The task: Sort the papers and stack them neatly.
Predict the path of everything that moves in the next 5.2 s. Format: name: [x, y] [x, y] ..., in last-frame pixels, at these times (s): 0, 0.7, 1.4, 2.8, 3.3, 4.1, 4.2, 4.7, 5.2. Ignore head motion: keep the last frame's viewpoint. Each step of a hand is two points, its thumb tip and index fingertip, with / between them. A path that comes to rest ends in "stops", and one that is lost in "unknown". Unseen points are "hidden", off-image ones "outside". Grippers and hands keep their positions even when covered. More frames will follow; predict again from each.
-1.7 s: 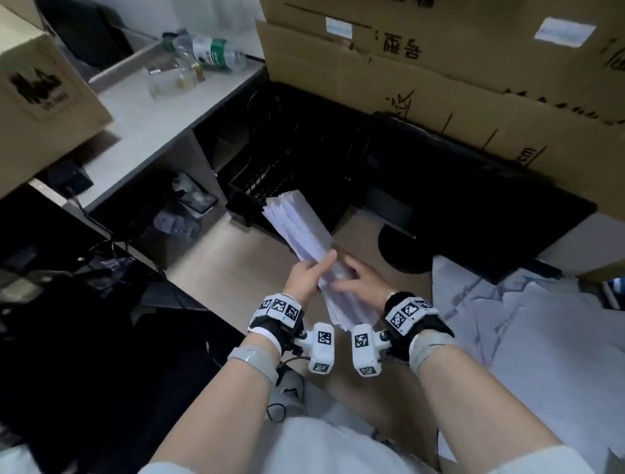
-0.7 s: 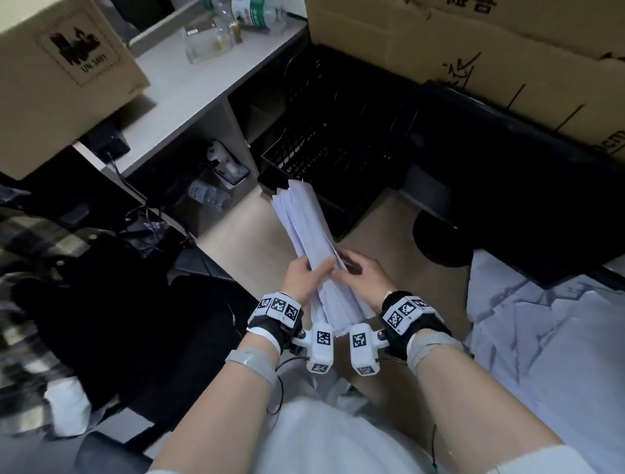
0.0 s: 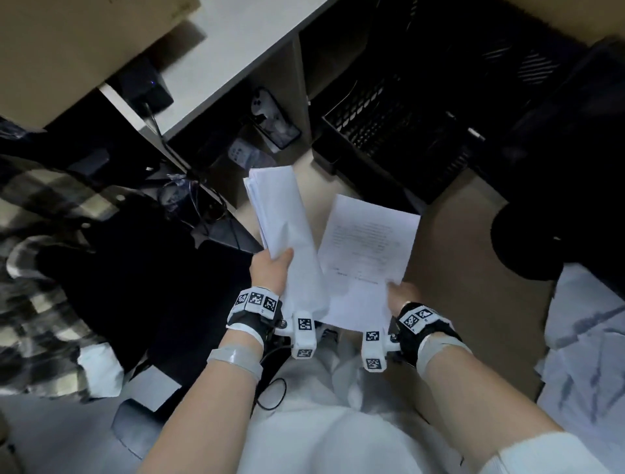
curled bundle of white papers: [286, 239] [270, 228] [317, 242] [330, 260] [401, 265] [445, 285] [452, 289] [415, 306] [345, 289]
white sheet with faint centered text: [365, 262] [328, 218] [299, 222] stops
white sheet with printed table: hidden hidden hidden [397, 296] [481, 321] [481, 321] [481, 321] [481, 321] hidden
white sheet with printed table: hidden hidden hidden hidden hidden hidden hidden [477, 323] [408, 313]
left hand: [291, 251]/[291, 255] [270, 242]/[273, 241] [312, 238]/[321, 252] [318, 263]/[308, 274] [394, 252]/[372, 278] [447, 307]/[434, 305] [452, 312]/[443, 309] [435, 334]/[415, 328] [357, 307]/[342, 305]
right hand: [387, 281]/[388, 293] [331, 261]/[330, 263] [319, 275]/[336, 243] [397, 308]/[394, 307] [415, 287]/[423, 269] [453, 301]/[457, 290] [445, 309]/[460, 297] [475, 314]/[456, 322] [423, 328]/[419, 340]

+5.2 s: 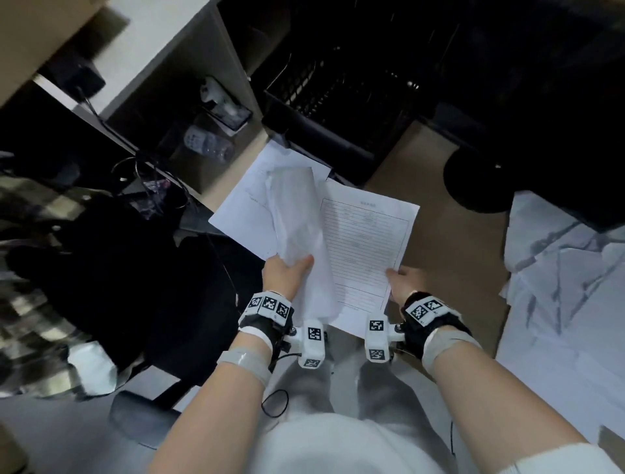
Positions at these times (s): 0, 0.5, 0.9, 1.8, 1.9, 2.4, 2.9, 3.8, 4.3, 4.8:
curled bundle of white papers: [301, 242] [278, 233] [296, 228] [363, 236] [369, 242] [374, 239] [426, 239] [440, 202] [435, 234] [393, 254]
white sheet with printed table: [363, 254] [347, 239] [336, 242] stops
blank white sheet: hidden hidden hidden [411, 252] [420, 259] [441, 291] [448, 286] [448, 286] [448, 286] hidden
blank white sheet: hidden hidden hidden hidden hidden hidden hidden hidden [504, 261] [454, 293]
left hand: [314, 255]/[303, 259] [285, 245]/[282, 249] [300, 240]/[300, 244] [355, 262]/[353, 267] [362, 262]/[360, 263] [373, 256]/[364, 258] [433, 254]/[420, 265] [450, 228]/[441, 223] [425, 255]/[420, 253] [388, 272]/[386, 283]
right hand: [384, 271]/[383, 283] [370, 260]/[366, 271] [361, 244]/[372, 235] [418, 274]/[423, 291] [430, 285]/[433, 304] [468, 317]/[484, 326] [450, 278]/[448, 255] [438, 235]/[453, 220] [498, 288]/[492, 292] [467, 324]/[463, 328]

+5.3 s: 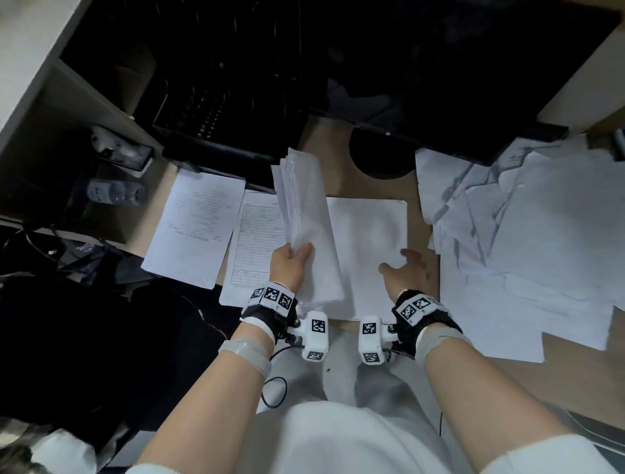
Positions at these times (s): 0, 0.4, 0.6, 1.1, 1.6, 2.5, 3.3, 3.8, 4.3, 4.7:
curled bundle of white papers: [311, 227] [338, 220] [349, 231] [338, 252] [290, 243] [348, 215] [345, 213] [320, 207] [285, 230] [308, 228]
blank white sheet: hidden hidden hidden [398, 255] [363, 262] [391, 285] [391, 285] [391, 285] hidden hidden
blank white sheet: hidden hidden hidden hidden hidden hidden hidden [371, 219] [362, 260] [367, 319]
left hand: [310, 244]/[309, 251] [331, 233]/[345, 246] [364, 256]/[362, 262] [332, 274]/[330, 281] [293, 265]/[290, 274] [335, 232]/[346, 238] [364, 225]/[362, 234] [315, 240]/[318, 242] [286, 255]/[287, 256] [311, 257]/[309, 263]
right hand: [381, 265]/[396, 257] [352, 250]/[358, 220] [352, 264]/[368, 233] [413, 269]/[423, 285] [391, 281]/[405, 279] [384, 266]/[368, 224] [375, 231]/[369, 226] [404, 245]/[404, 259] [385, 277]/[406, 281] [381, 262]/[395, 250]

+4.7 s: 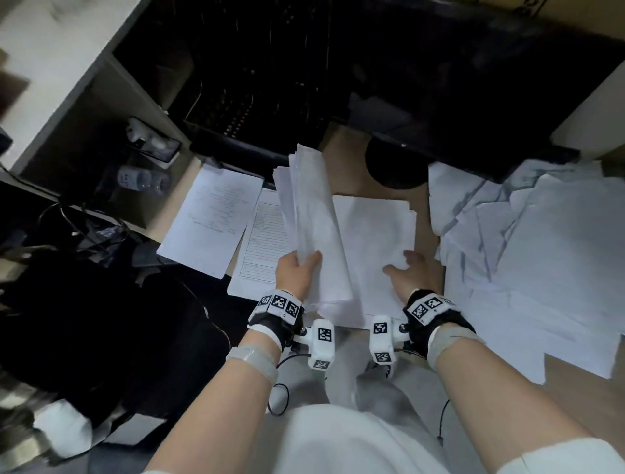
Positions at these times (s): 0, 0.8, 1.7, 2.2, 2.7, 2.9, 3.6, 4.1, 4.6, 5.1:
curled bundle of white papers: [317, 225] [361, 221] [346, 197] [343, 214] [315, 208] [307, 214] [312, 216] [337, 212] [329, 222] [273, 223]
blank white sheet: hidden hidden hidden [393, 227] [383, 244] [373, 258] [368, 248] stops
white sheet with lines of text: hidden hidden hidden hidden hidden hidden hidden hidden [372, 209] [327, 222]
left hand: [318, 252]/[316, 259] [360, 249]/[357, 263] [360, 226]/[352, 232] [338, 245]/[336, 251] [316, 243]/[316, 253] [309, 249]/[309, 257] [316, 249]/[310, 255] [337, 234]/[336, 261] [329, 251]/[327, 272] [278, 251]/[276, 262]
right hand: [386, 266]/[401, 255] [391, 240]/[394, 245] [358, 236]/[371, 244] [404, 250]/[412, 251] [422, 274]/[421, 275] [416, 287]/[419, 286] [374, 261]/[385, 252] [374, 244]/[372, 228] [381, 237]/[378, 243] [339, 240]/[342, 254]

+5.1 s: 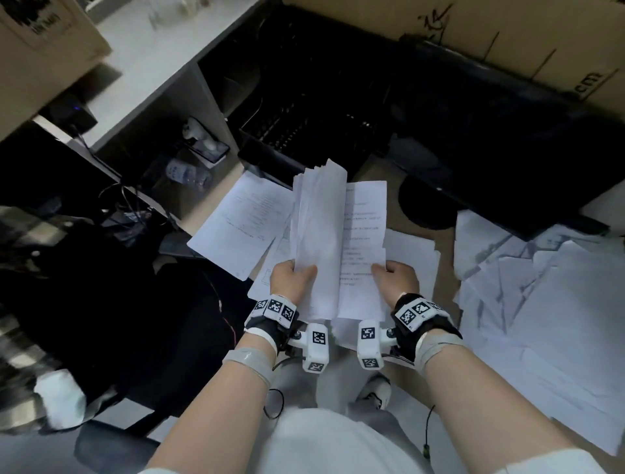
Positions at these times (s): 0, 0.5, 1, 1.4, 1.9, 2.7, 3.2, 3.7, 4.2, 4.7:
curled bundle of white papers: [317, 239] [223, 213] [183, 203] [201, 203] [290, 197] [371, 238] [367, 234] [355, 213] [366, 208] [383, 238]
white sheet with lines of text: [361, 246] [288, 234] [262, 226] [269, 215] [241, 228] stops
blank white sheet: hidden hidden hidden hidden hidden hidden hidden [381, 209] [412, 211] [417, 223]
left hand: [318, 266]/[313, 276] [225, 242]/[220, 254] [187, 233]/[188, 238] [204, 230]/[205, 234] [275, 210]/[282, 227] [380, 244]/[370, 266] [367, 242]/[371, 253] [358, 226]/[354, 239] [364, 231]/[363, 238] [383, 268]/[383, 275]
right hand: [375, 267]/[375, 281] [304, 257]/[304, 262] [266, 245]/[269, 251] [259, 237]/[265, 242] [311, 221]/[308, 220] [371, 282]/[390, 240] [386, 256]/[389, 245] [387, 238]/[393, 242] [420, 251]/[412, 252] [454, 267]/[443, 269]

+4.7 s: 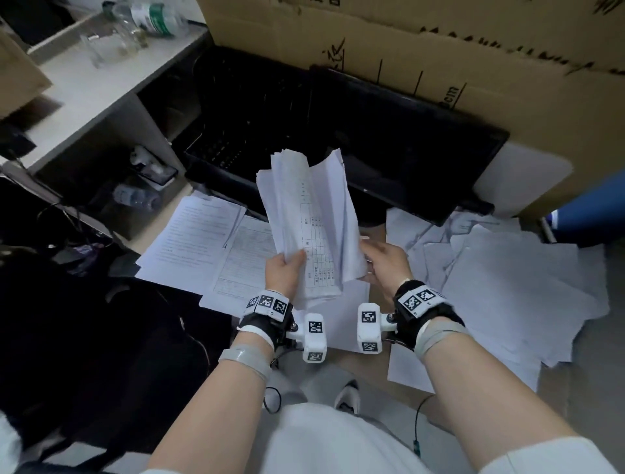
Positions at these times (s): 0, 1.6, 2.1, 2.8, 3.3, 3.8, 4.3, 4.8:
curled bundle of white papers: [301, 225] [278, 244] [292, 237] [260, 248] [204, 228] [160, 232] [122, 228] [122, 213]
blank white sheet: [340, 217] [340, 286] [346, 261] stops
white sheet with QR code: hidden hidden hidden [302, 236] [287, 197] [237, 220] [191, 221] [198, 220]
left hand: [303, 251]/[305, 258] [276, 264]/[275, 270] [298, 253]/[292, 267] [258, 267]/[260, 280] [203, 245]/[205, 254] [157, 246]/[159, 257] [121, 247]/[125, 260] [121, 233]/[124, 240]
right hand: [358, 242]/[353, 247] [363, 297]/[367, 301] [311, 260]/[317, 249] [329, 258]/[337, 266] [281, 241]/[287, 239] [217, 247]/[224, 242] [174, 234]/[196, 224] [203, 244]/[212, 251]

